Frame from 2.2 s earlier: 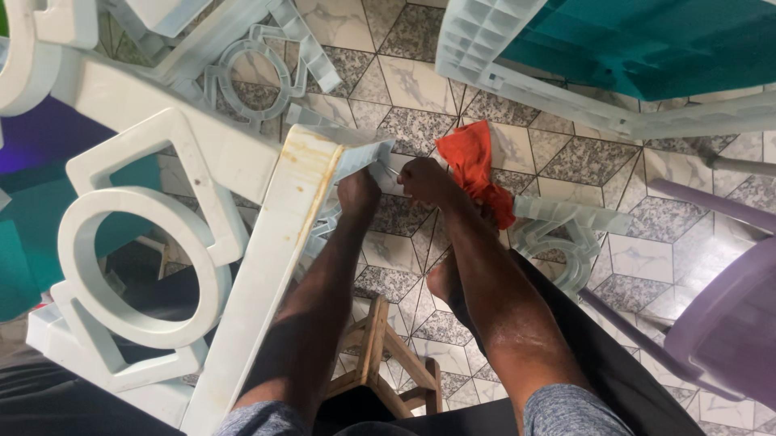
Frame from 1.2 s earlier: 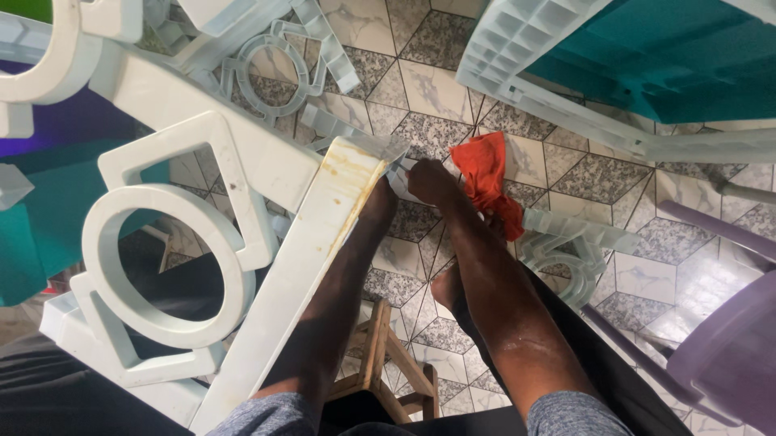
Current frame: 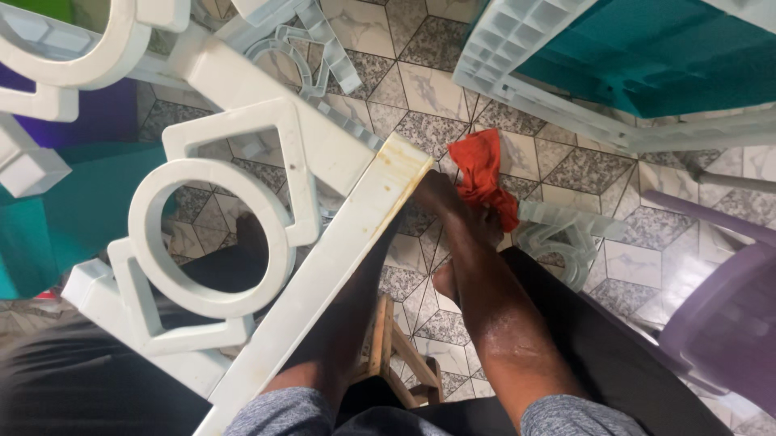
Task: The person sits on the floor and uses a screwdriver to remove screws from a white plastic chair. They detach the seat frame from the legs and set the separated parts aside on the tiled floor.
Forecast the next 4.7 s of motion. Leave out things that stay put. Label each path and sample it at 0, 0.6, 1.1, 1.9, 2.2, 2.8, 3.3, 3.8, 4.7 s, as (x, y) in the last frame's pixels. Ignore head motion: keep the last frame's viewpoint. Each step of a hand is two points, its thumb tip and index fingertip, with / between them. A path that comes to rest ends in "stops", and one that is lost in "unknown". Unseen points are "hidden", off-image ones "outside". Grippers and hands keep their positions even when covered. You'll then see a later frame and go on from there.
red-handled screwdriver: hidden (432, 231) (431, 247) (420, 251) (419, 256) (430, 251) (410, 267) (390, 267) (362, 244)
white plastic frame with ring side: (321, 272) (308, 255) (308, 255) (320, 207) (330, 208) (324, 212) (322, 217) (343, 234) (326, 211)
left hand: (388, 203)/(381, 187) (419, 258)/(398, 237) (365, 392)/(370, 347) (267, 373)/(250, 338) (277, 368)/(266, 342) (277, 360)/(267, 334) (274, 371)/(254, 326) (308, 348)/(238, 326) (311, 304)/(264, 276)
right hand: (411, 185)/(417, 183) (411, 197)/(419, 209) (413, 214)/(411, 219) (411, 218)/(407, 228) (404, 216)/(406, 234) (410, 229)/(410, 231) (398, 258)/(392, 240) (381, 265)/(370, 244) (357, 240)/(354, 235)

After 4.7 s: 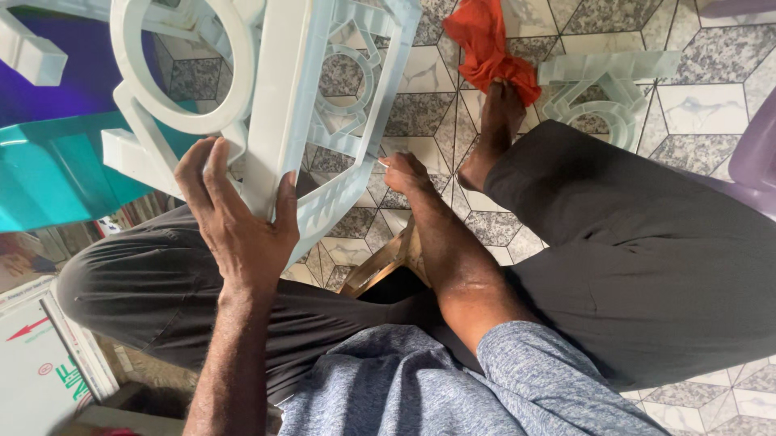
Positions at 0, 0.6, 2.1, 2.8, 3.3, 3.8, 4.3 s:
red-handled screwdriver: (393, 171) (395, 192) (383, 176) (389, 175) (381, 167) (378, 167) (376, 199)
white plastic frame with ring side: (291, 103) (271, 104) (279, 80) (298, 79) (299, 86) (300, 82) (285, 83)
left hand: (287, 179)/(221, 146) (280, 173)/(218, 144) (308, 65)/outside (318, 72)/outside (311, 83)/outside (306, 91)/outside (298, 85)/outside
right hand: (386, 167)/(383, 165) (388, 175)/(377, 165) (381, 176)/(375, 165) (381, 175)/(375, 165) (374, 171)/(375, 165) (366, 167)/(370, 165) (372, 176)/(368, 179)

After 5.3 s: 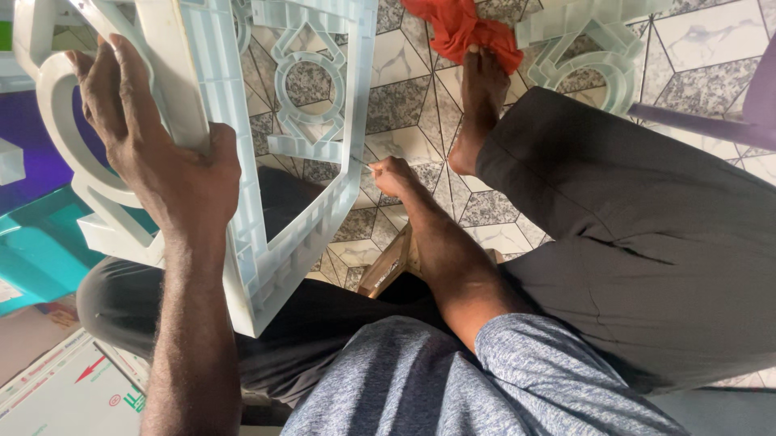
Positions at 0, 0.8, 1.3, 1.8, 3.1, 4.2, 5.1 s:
red-handled screwdriver: (376, 171) (373, 170) (375, 170) (374, 170) (366, 169) (363, 166) (388, 190)
white plastic frame with ring side: (218, 127) (208, 115) (196, 114) (202, 115) (206, 113) (212, 130) (236, 156)
left hand: (203, 147)/(120, 50) (175, 145)/(106, 52) (162, 148)/(103, 64) (176, 147)/(118, 61) (193, 151)/(124, 55) (245, 149)/(116, 70) (309, 157)/(261, 117)
right hand: (372, 173)/(370, 167) (373, 172)/(366, 166) (375, 170)/(369, 165) (373, 171)/(367, 167) (367, 172)/(367, 169) (357, 160)/(361, 155) (374, 175)/(368, 177)

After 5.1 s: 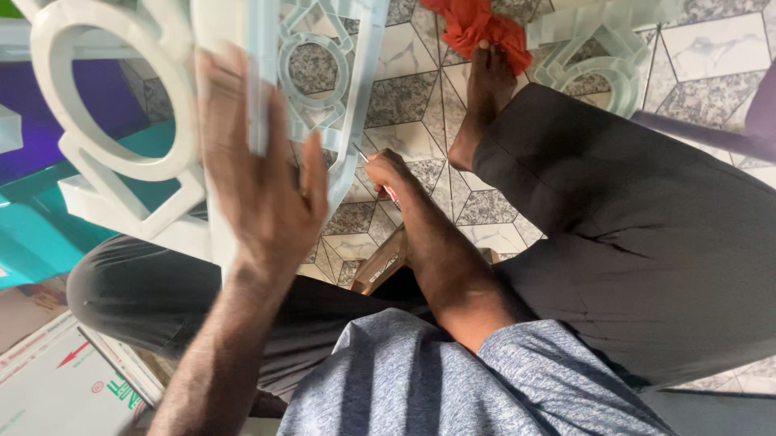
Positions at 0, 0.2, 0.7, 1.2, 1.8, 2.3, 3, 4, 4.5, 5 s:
red-handled screwdriver: (384, 183) (381, 186) (375, 171) (376, 167) (374, 169) (375, 169) (378, 171) (386, 171) (394, 164) (416, 154)
white plastic frame with ring side: (236, 127) (217, 127) (179, 131) (167, 143) (178, 147) (182, 149) (193, 153) (208, 159) (247, 142) (265, 113)
left hand: (312, 135)/(266, 87) (350, 174)/(336, 138) (344, 173)/(341, 173) (337, 179)/(337, 178) (343, 168)/(341, 164) (345, 168)/(340, 160) (352, 176)/(348, 175) (374, 176)/(368, 180) (373, 186)/(368, 177) (387, 177)/(382, 170)
right hand: (371, 166)/(365, 168) (365, 171)/(360, 166) (368, 168)/(357, 152) (372, 169)/(362, 159) (376, 171)/(365, 159) (376, 171)/(365, 159) (380, 169)/(377, 175) (385, 157)/(383, 168) (400, 164)/(399, 163) (417, 158)/(429, 156)

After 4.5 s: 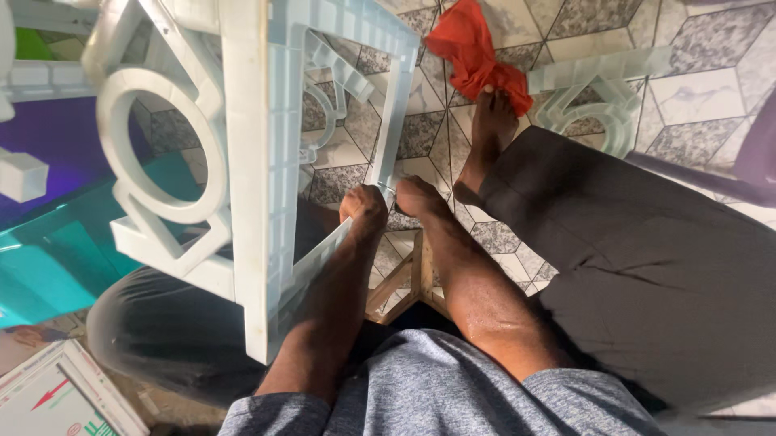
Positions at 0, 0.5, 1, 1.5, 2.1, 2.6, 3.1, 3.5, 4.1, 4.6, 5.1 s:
red-handled screwdriver: (398, 193) (421, 183) (410, 135) (384, 171) (361, 139) (384, 119) (370, 141) (387, 111) (398, 40) hidden hidden
white plastic frame with ring side: (255, 163) (275, 136) (354, 146) (362, 145) (322, 166) (350, 120) (337, 137) (355, 148) (390, 155) (411, 149) (383, 151)
white plastic ring panel: (313, 115) (313, 115) (313, 115) (313, 115) (313, 115) (313, 115) (313, 115) (318, 103) (371, 103) (375, 108) (356, 120)
left hand: (375, 212)/(370, 203) (388, 204)/(383, 197) (400, 198)/(394, 195) (403, 193)/(396, 188) (411, 228)/(400, 219) (204, 328)/(206, 312) (225, 235)/(235, 220) (308, 187)/(308, 176) (358, 145)/(351, 143) (364, 156)/(363, 157) (342, 158)/(334, 148)
right hand: (404, 193)/(402, 191) (422, 188)/(433, 186) (402, 82)/(389, 105) (342, 96)/(358, 102) (338, 75)/(340, 67) (373, 39)/(365, 11) (345, 64)/(351, 17) (355, 102)/(372, 44) (372, 117)/(414, 27) (400, 89)/(419, 13) (395, 78)/(382, 34)

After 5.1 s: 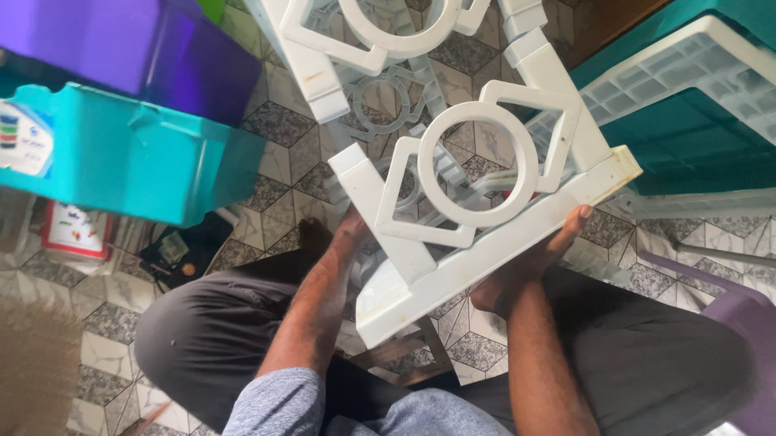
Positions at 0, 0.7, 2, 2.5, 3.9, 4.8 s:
red-handled screwdriver: hidden (518, 232) (511, 233) (519, 246) (507, 197) (505, 233)
white plastic frame with ring side: (497, 240) (490, 212) (509, 201) (507, 209) (504, 239) (478, 235)
white plastic ring panel: (394, 185) (344, 190) (457, 150) (493, 142) (485, 143) (502, 176)
left hand: (389, 208)/(387, 196) (338, 217)/(346, 215) (447, 280)/(449, 273) (481, 240)/(475, 235) (445, 239)/(444, 226) (352, 207)/(375, 208)
right hand: (582, 219)/(562, 186) (589, 203)/(549, 181) (583, 195)/(538, 184) (582, 200)/(527, 204) (480, 210)/(485, 191) (469, 247)/(485, 226)

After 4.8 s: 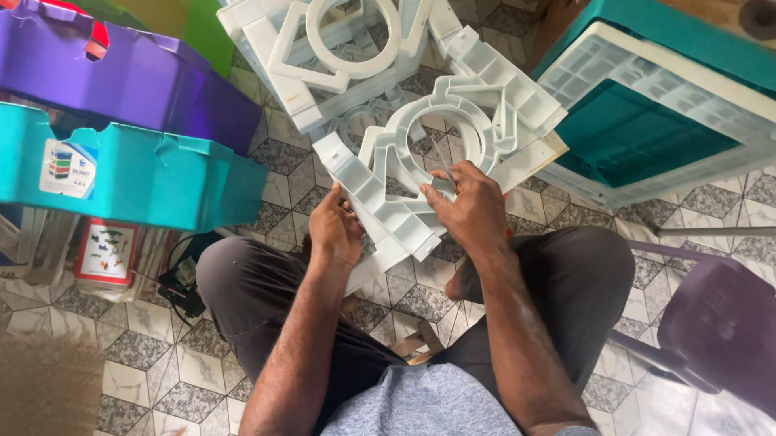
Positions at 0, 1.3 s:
red-handled screwdriver: (449, 177) (542, 207)
white plastic frame with ring side: (443, 206) (412, 215)
white plastic ring panel: (444, 142) (542, 142)
left hand: (333, 188)/(353, 190) (321, 173)/(338, 177)
right hand: (423, 191)/(434, 176) (545, 208)/(541, 180)

